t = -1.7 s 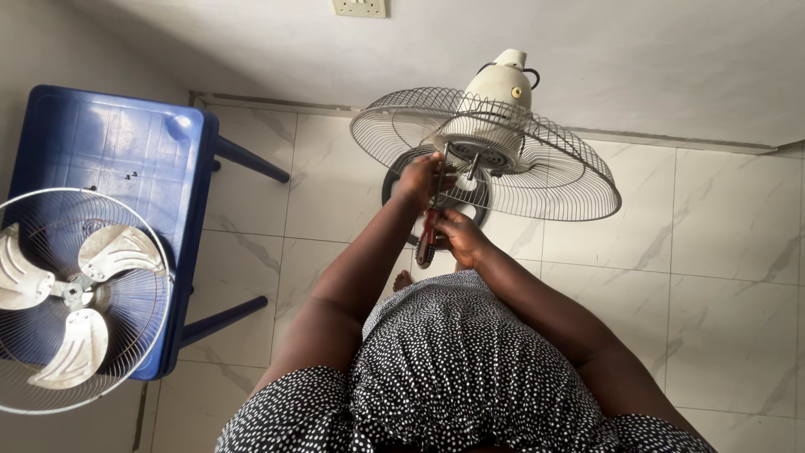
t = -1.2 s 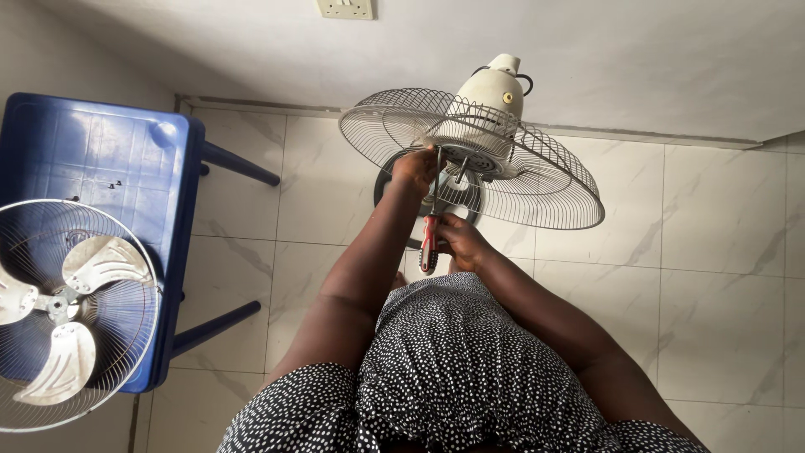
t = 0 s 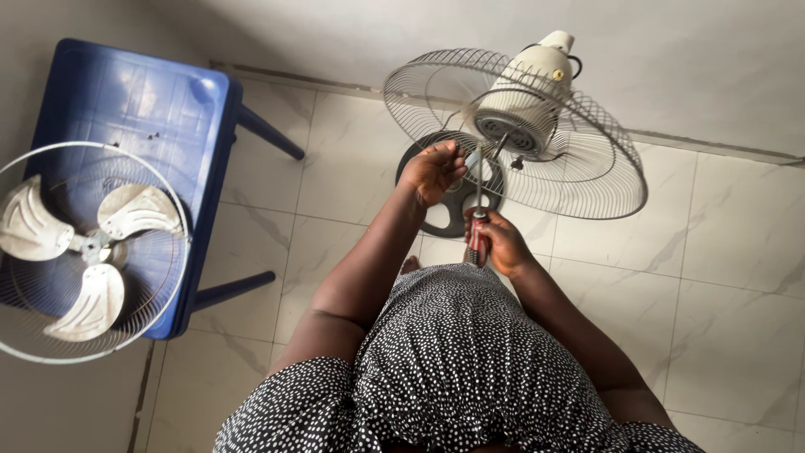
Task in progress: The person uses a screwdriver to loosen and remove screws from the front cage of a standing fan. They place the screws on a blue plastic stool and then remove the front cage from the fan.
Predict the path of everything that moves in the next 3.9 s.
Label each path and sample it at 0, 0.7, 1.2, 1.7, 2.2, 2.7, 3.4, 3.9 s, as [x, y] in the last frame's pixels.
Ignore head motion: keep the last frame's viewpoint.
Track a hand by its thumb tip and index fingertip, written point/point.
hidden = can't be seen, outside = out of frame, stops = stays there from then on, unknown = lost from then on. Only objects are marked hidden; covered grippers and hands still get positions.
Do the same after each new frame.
red-handled screwdriver: [479, 214] [451, 262] [404, 315] [320, 361] [283, 367] [256, 324] [274, 293] [256, 281]
small dark screw: hidden hidden hidden [302, 365] [271, 375] [248, 334] [264, 302] [249, 295]
left hand: [450, 143]/[453, 145] [383, 233]/[393, 240] [344, 309]/[351, 313] [299, 358]/[308, 355] [270, 370]/[281, 368] [251, 332]/[261, 326] [278, 331]/[269, 313] [264, 317]/[255, 303]
right hand: [480, 226]/[468, 213] [447, 265]/[441, 241] [394, 316]/[385, 302] [299, 376]/[300, 367] [269, 385]/[268, 379] [241, 340]/[244, 333] [261, 303]/[266, 300] [248, 293]/[250, 287]

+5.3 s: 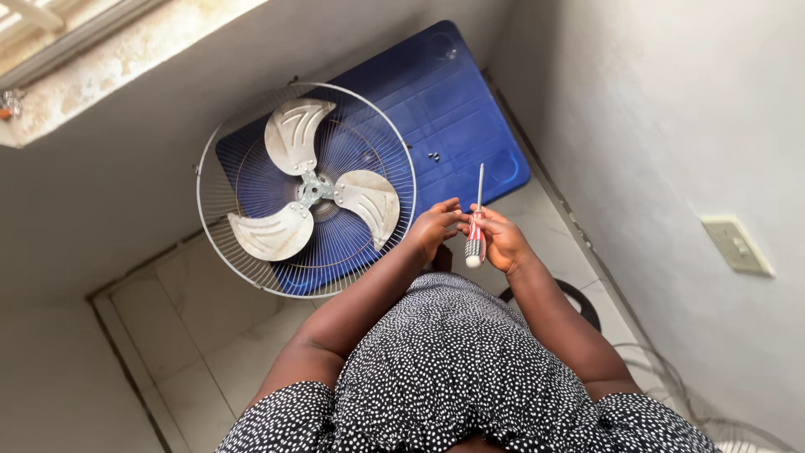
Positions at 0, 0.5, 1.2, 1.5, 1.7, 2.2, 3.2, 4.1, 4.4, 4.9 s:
red-handled screwdriver: [478, 219] [463, 210] [509, 286] [584, 335] [620, 356] [644, 336] [607, 288] [617, 292] stops
dark wire fan cage: [692, 409] [692, 409] [692, 409] [692, 409] [692, 409] [692, 409] [692, 409] [692, 409] [692, 409] outside
left hand: [458, 211]/[458, 201] [422, 198]/[429, 188] [499, 253]/[505, 254] [564, 291]/[564, 292] [594, 296]/[590, 297] [621, 277]/[617, 280] [667, 236]/[654, 249] [646, 234]/[641, 241] [628, 247]/[624, 248] [653, 253]/[645, 247]
right hand: [481, 217]/[472, 207] [478, 204]/[461, 192] [518, 300]/[506, 281] [582, 360]/[576, 334] [619, 379]/[610, 354] [643, 363]/[636, 335] [597, 296]/[592, 289] [610, 300]/[607, 293] stops

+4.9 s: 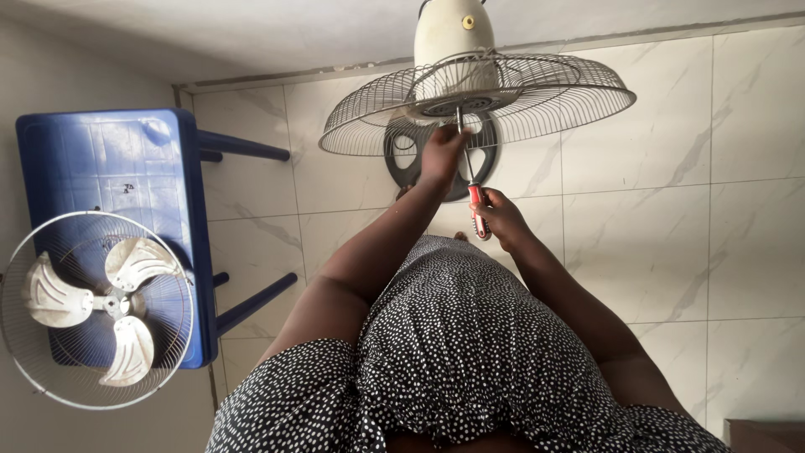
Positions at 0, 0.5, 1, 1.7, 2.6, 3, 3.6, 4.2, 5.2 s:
dark wire fan cage: [475, 102] [457, 104] [447, 105] [450, 106] [485, 107] [487, 107] [489, 111] [490, 109] [479, 112]
left hand: [465, 135]/[459, 132] [453, 132]/[451, 127] [446, 129]/[449, 127] [450, 131]/[453, 128] [478, 135]/[480, 145] [478, 136]/[480, 145] [483, 138]/[482, 142] [466, 142]/[470, 136] [463, 121]/[469, 118]
right hand: [471, 204]/[471, 197] [464, 204]/[466, 192] [457, 201]/[461, 189] [457, 202]/[460, 189] [458, 202]/[462, 191] [462, 197]/[478, 189] [467, 199]/[484, 186] [465, 194]/[473, 194] [468, 209]/[477, 202]

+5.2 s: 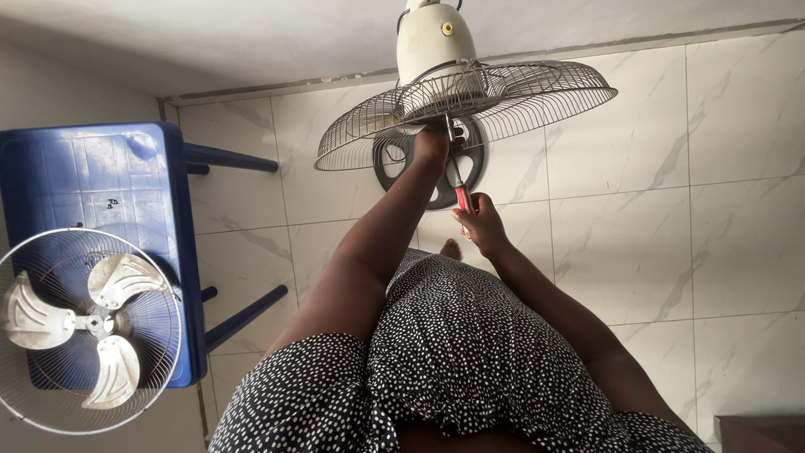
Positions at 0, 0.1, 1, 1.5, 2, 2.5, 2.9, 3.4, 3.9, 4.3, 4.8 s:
left hand: [447, 123]/[453, 121] [448, 125]/[453, 121] [447, 135]/[452, 129] [447, 133]/[454, 130] [460, 139]/[461, 139] [446, 127]/[450, 121] stops
right hand: [455, 210]/[464, 204] [454, 211]/[463, 203] [463, 200]/[449, 202] [454, 201]/[448, 194] [450, 211]/[451, 199] [445, 213]/[453, 200] [459, 205]/[453, 201] [469, 201]/[457, 200] [467, 205]/[453, 203] [458, 202]/[452, 199] [460, 204]/[451, 201]

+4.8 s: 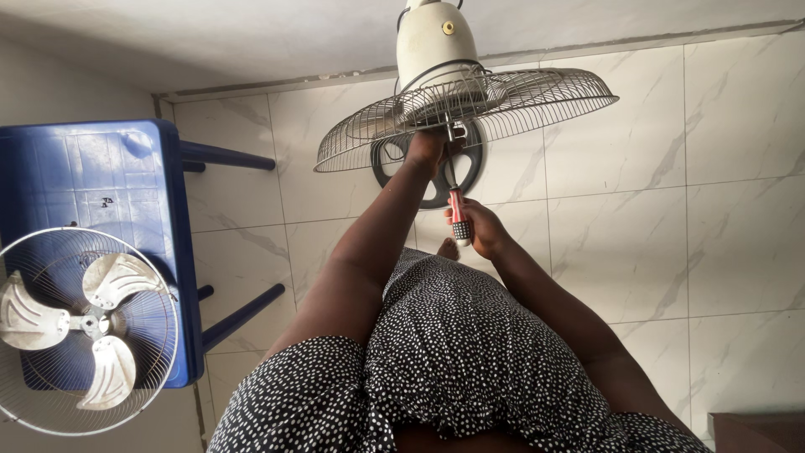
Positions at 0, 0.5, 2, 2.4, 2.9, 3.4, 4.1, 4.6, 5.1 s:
red-handled screwdriver: [455, 193] [455, 192] [456, 199] [459, 199] [458, 201] [460, 203] [466, 202] [475, 209] [490, 191]
dark wire fan cage: [464, 118] [463, 118] [451, 125] [451, 125] [451, 126] [450, 126] [453, 126] stops
right hand: [461, 203]/[452, 200] [464, 204]/[451, 197] [466, 204]/[455, 206] [471, 197]/[454, 206] [461, 206]/[455, 207] [467, 204]/[457, 207] [462, 211]/[469, 204] [468, 217]/[473, 213] [470, 200]/[474, 205]

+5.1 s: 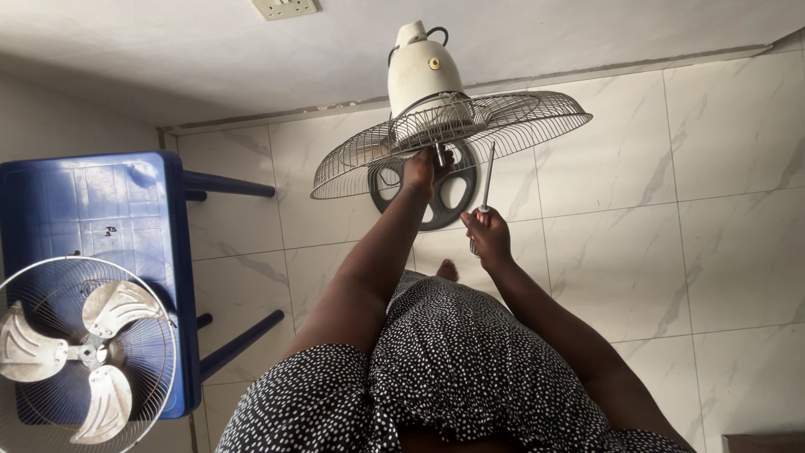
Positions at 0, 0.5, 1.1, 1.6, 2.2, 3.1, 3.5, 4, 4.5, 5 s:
red-handled screwdriver: [484, 205] [498, 198] [499, 194] [562, 120] [554, 134] [539, 172] [511, 193] stops
dark wire fan cage: [449, 141] [450, 151] [463, 146] [467, 145] [467, 152] [465, 160] stops
left hand: [430, 146]/[441, 147] [432, 145]/[437, 153] [438, 139]/[440, 150] [446, 142]/[449, 149] [449, 165]/[457, 167] [452, 188]/[464, 189] [472, 196]/[476, 207] [472, 189]/[478, 202] [469, 190]/[478, 201] [475, 196]/[478, 206]
right hand: [465, 215]/[469, 220] [474, 203]/[477, 202] [482, 188]/[478, 190] [534, 108]/[538, 109] [545, 120]/[532, 126] [524, 164]/[521, 170] [488, 195]/[496, 192] [482, 199]/[489, 192] stops

